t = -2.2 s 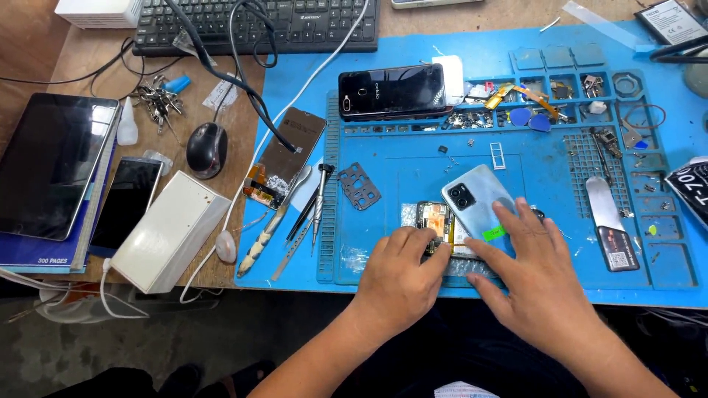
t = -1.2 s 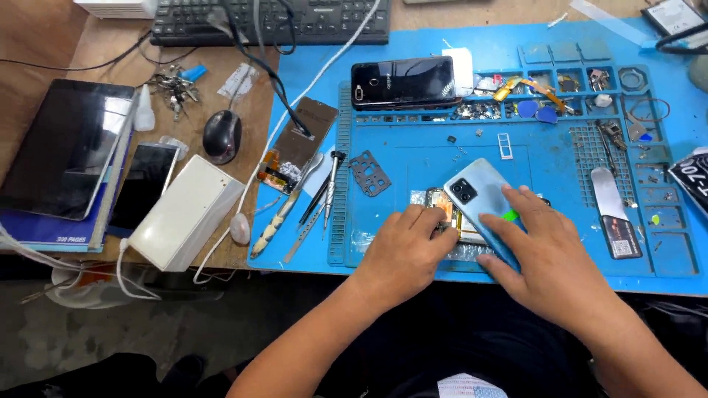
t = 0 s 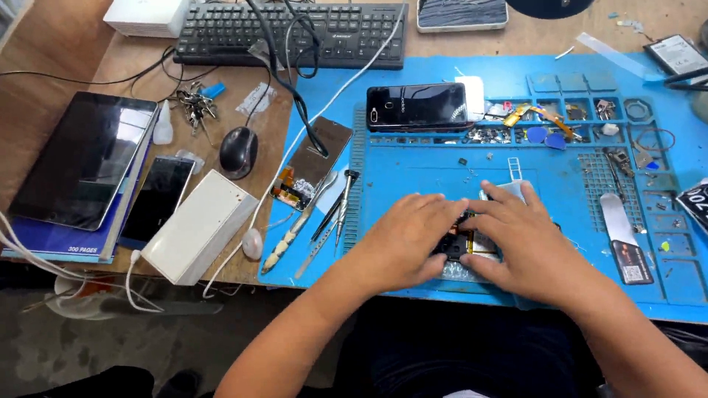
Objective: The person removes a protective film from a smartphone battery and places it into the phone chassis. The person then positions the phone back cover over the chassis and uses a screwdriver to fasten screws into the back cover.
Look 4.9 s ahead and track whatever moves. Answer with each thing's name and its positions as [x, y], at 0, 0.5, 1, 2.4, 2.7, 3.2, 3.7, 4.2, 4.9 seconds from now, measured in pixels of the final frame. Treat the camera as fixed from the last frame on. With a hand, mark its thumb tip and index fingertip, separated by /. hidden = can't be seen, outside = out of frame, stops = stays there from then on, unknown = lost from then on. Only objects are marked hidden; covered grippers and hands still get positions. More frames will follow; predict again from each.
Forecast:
light blue phone back cover with green sticker: [518, 238] [518, 238] [518, 238] [518, 238] [518, 238] [518, 238] [518, 238] [528, 257] [526, 256]
silver precision screwdriver with black cap: [344, 206] [344, 206] [344, 206] [344, 206] [344, 206] [344, 206] [344, 206] [350, 186] [444, 136]
left hand: [442, 259]/[464, 207] [439, 251]/[445, 227] [438, 257]/[435, 254] [447, 212]/[454, 222] [446, 213]/[455, 218] [444, 213]/[453, 222] [430, 200]/[425, 193] [345, 202]/[346, 189] [443, 142]/[427, 97]
right hand: [464, 264]/[460, 234] [464, 253]/[456, 227] [465, 258]/[458, 240] [461, 262]/[461, 239] [461, 262]/[462, 239] [462, 262]/[463, 238] [466, 265]/[458, 236] [496, 251]/[494, 223] [486, 177]/[477, 181]

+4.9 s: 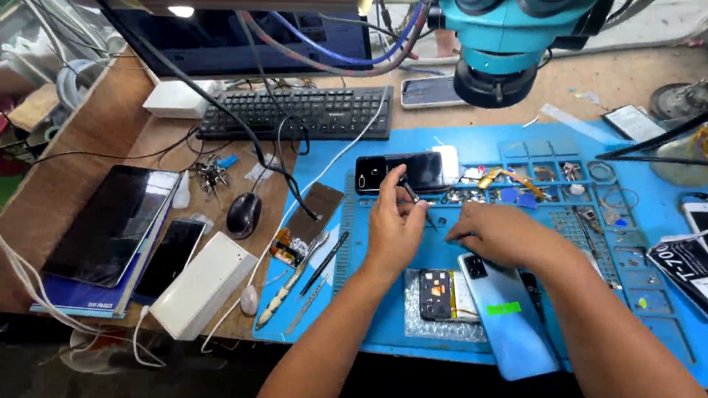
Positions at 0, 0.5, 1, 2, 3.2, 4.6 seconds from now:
silver precision screwdriver with black cap: [417, 202] [418, 212] [417, 206] [410, 209] [417, 217] hidden
left hand: [417, 207]/[400, 169] [415, 209]/[396, 175] [416, 209]/[396, 175] [408, 208]/[386, 176] [424, 214]/[395, 179] [455, 245]/[469, 216]
right hand: [462, 236]/[456, 240] [455, 239]/[450, 241] [458, 242]/[453, 241] [449, 233]/[445, 232] [444, 249]/[446, 248] [449, 270]/[444, 253]

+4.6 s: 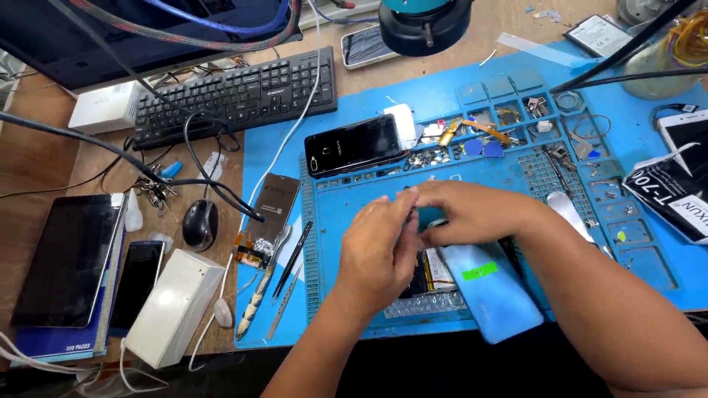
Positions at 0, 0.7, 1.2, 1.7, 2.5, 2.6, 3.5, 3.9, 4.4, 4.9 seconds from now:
silver precision screwdriver with black cap: hidden hidden [350, 220] [351, 221] [344, 232] [339, 237] [361, 243] [403, 257] hidden hidden
left hand: [411, 223]/[417, 190] [416, 231]/[420, 193] [362, 225]/[303, 198] [362, 224]/[295, 203] [357, 234]/[286, 220] [351, 239]/[276, 228] [373, 245]/[315, 228] [410, 261]/[390, 233] [412, 253]/[413, 232] [415, 267]/[423, 243]
right hand: [412, 247]/[406, 229] [429, 189]/[429, 187] [411, 214]/[400, 201] [406, 220]/[398, 198] [403, 219]/[401, 204] [406, 224]/[404, 207] [407, 239]/[403, 225] [411, 250]/[412, 235] [421, 254]/[403, 258] [426, 269]/[408, 264]

